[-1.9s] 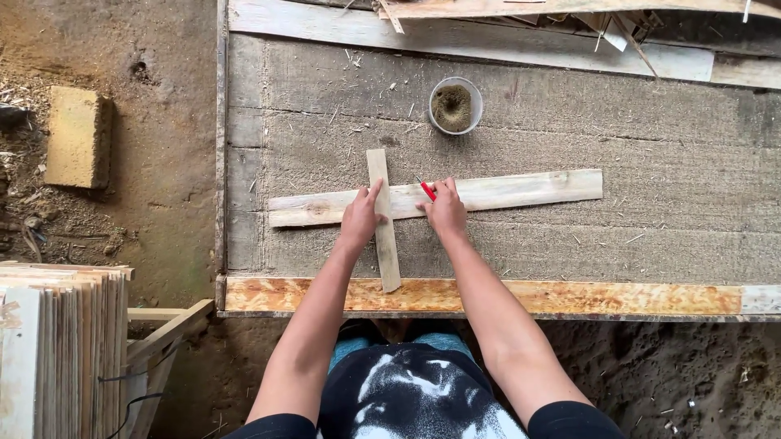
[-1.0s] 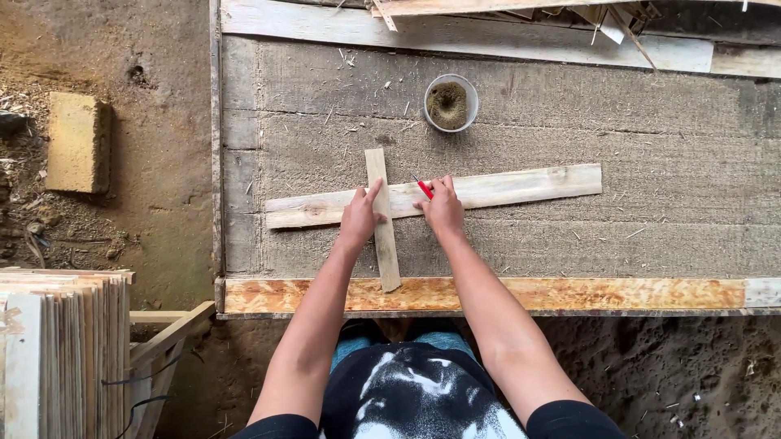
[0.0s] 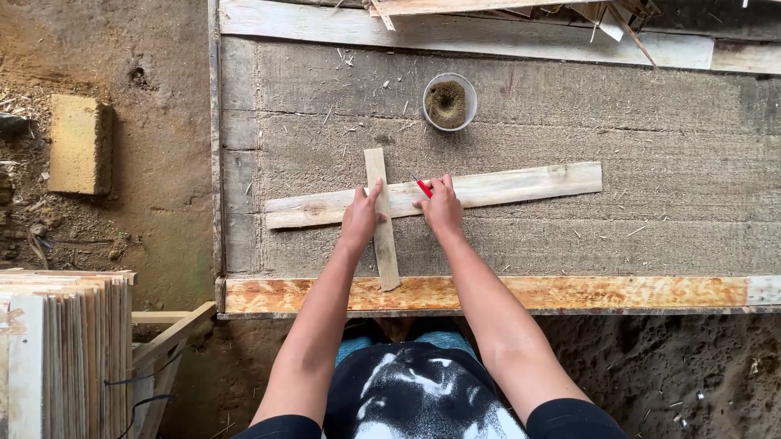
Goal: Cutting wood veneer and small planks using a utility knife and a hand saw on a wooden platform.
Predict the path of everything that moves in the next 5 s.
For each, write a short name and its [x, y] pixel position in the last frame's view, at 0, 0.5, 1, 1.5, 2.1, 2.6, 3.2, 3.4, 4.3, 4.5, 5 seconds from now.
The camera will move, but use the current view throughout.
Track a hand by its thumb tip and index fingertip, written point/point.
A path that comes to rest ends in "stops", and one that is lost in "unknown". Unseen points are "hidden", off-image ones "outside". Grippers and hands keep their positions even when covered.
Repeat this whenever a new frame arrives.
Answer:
red utility knife: [427, 191] [423, 194] [419, 197] [397, 202] [389, 215] [397, 220] [390, 203] [387, 205] [394, 240] [399, 227] [387, 208]
right hand: [415, 206]/[425, 193] [412, 207]/[422, 194] [414, 214]/[421, 192] [387, 220]/[397, 214] [384, 237]/[392, 230] [387, 239]/[398, 229] [380, 221]/[391, 199] [377, 223]/[387, 200] [386, 257]/[393, 238] [391, 245]/[399, 216] [378, 224]/[382, 196]

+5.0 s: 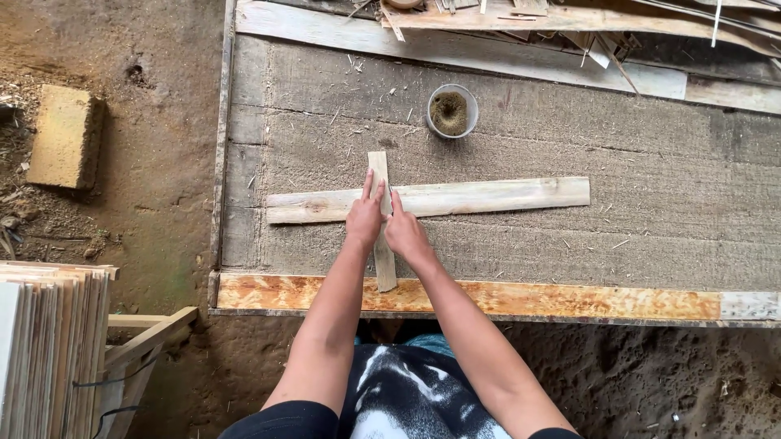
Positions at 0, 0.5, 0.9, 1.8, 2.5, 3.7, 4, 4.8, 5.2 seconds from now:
right hand: [387, 220]/[391, 193] [388, 218]/[391, 192] [382, 225]/[387, 196] [397, 226]/[403, 202] [386, 228]/[389, 203] [383, 221]/[389, 194] [384, 228]/[391, 202] [394, 230]/[402, 221] [391, 215]/[398, 213]

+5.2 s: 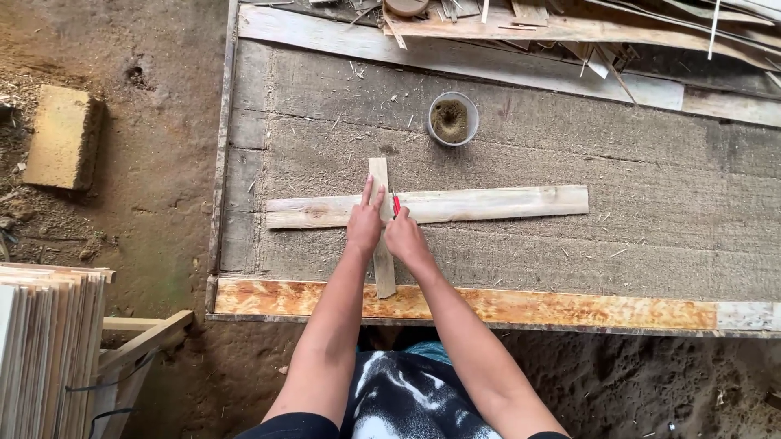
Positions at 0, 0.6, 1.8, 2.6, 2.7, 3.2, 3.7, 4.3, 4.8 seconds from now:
red utility knife: [397, 207] [393, 220] [397, 206] [395, 212] [394, 216] [402, 237] [401, 213] [395, 208] [395, 225]
right hand: [389, 223]/[397, 221] [381, 246]/[394, 240] [394, 217]/[395, 229] [386, 222]/[390, 241] [388, 229]/[391, 247] [398, 253]/[401, 268] [394, 222]/[398, 234] [394, 217]/[397, 223] [389, 237]/[392, 246]

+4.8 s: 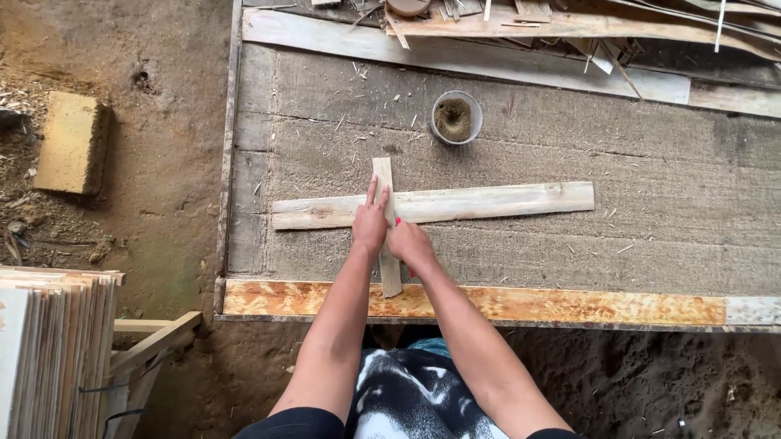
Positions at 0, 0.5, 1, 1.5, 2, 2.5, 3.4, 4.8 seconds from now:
short narrow wood strip: [387, 227] [386, 228] [386, 227] [387, 228] [387, 227] [386, 227] [387, 228] [551, 134]
red utility knife: [399, 224] [408, 232] [400, 206] [399, 213] [405, 247] [401, 205] [403, 249] [527, 189]
right hand: [393, 237]/[396, 245] [402, 239]/[402, 250] [396, 217]/[399, 223] [389, 224]/[397, 230] [401, 259]/[402, 266] [399, 217]/[400, 223] [398, 267]/[400, 271] [512, 172]/[520, 179]

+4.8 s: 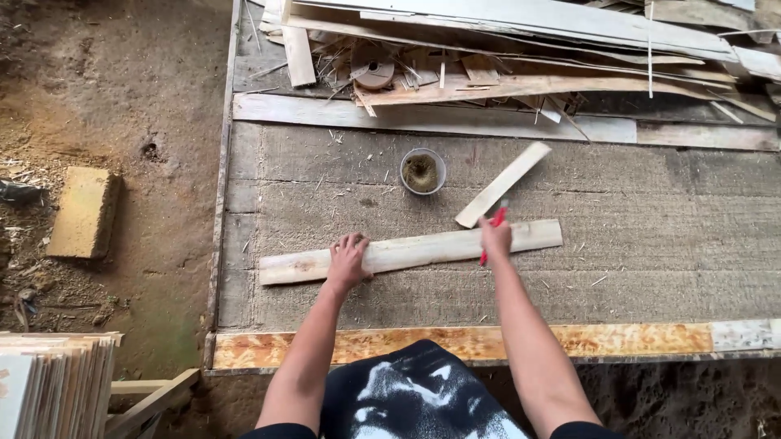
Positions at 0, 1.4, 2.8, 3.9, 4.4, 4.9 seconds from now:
long pale wood veneer strip: [412, 251] [444, 238] [430, 264] [427, 250] [444, 239] [423, 236]
red utility knife: [493, 232] [445, 232] [484, 252] [504, 269] [512, 257] [469, 254]
left hand: [371, 279]/[368, 244] [398, 258]/[404, 220] [385, 267]/[384, 255] [376, 270]/[380, 242] [373, 267]/[382, 247] [373, 261]/[382, 246]
right hand: [477, 218]/[486, 223] [452, 253]/[434, 220] [463, 242]/[470, 245] [493, 253]/[503, 260] [507, 238]/[516, 245] [446, 242]/[463, 231]

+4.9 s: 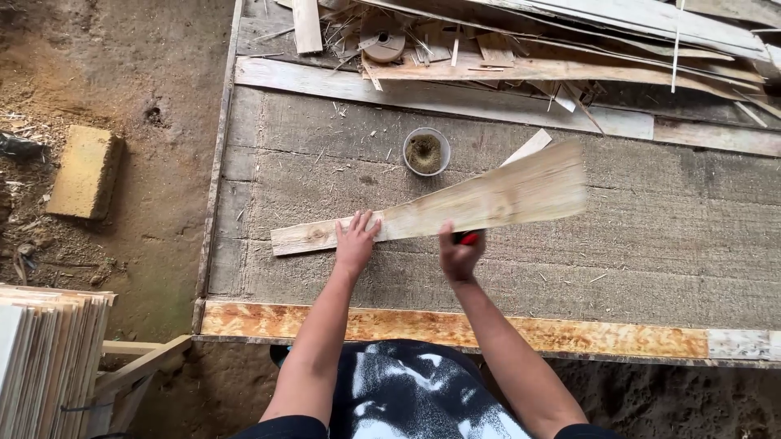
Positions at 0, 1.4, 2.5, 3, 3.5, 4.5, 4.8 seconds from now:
long pale wood veneer strip: [421, 218] [422, 205] stops
red utility knife: [467, 239] [517, 224] [390, 211] [387, 217] [390, 236] [387, 219] [385, 220]
left hand: [369, 241]/[380, 226] [371, 240]/[369, 202] [372, 235]/[372, 210] stops
right hand: [445, 226]/[463, 215] [505, 214]/[508, 212] [388, 221]/[395, 227] [387, 228]/[393, 233] [391, 249]/[396, 250] [385, 228]/[392, 234] [383, 232]/[390, 237]

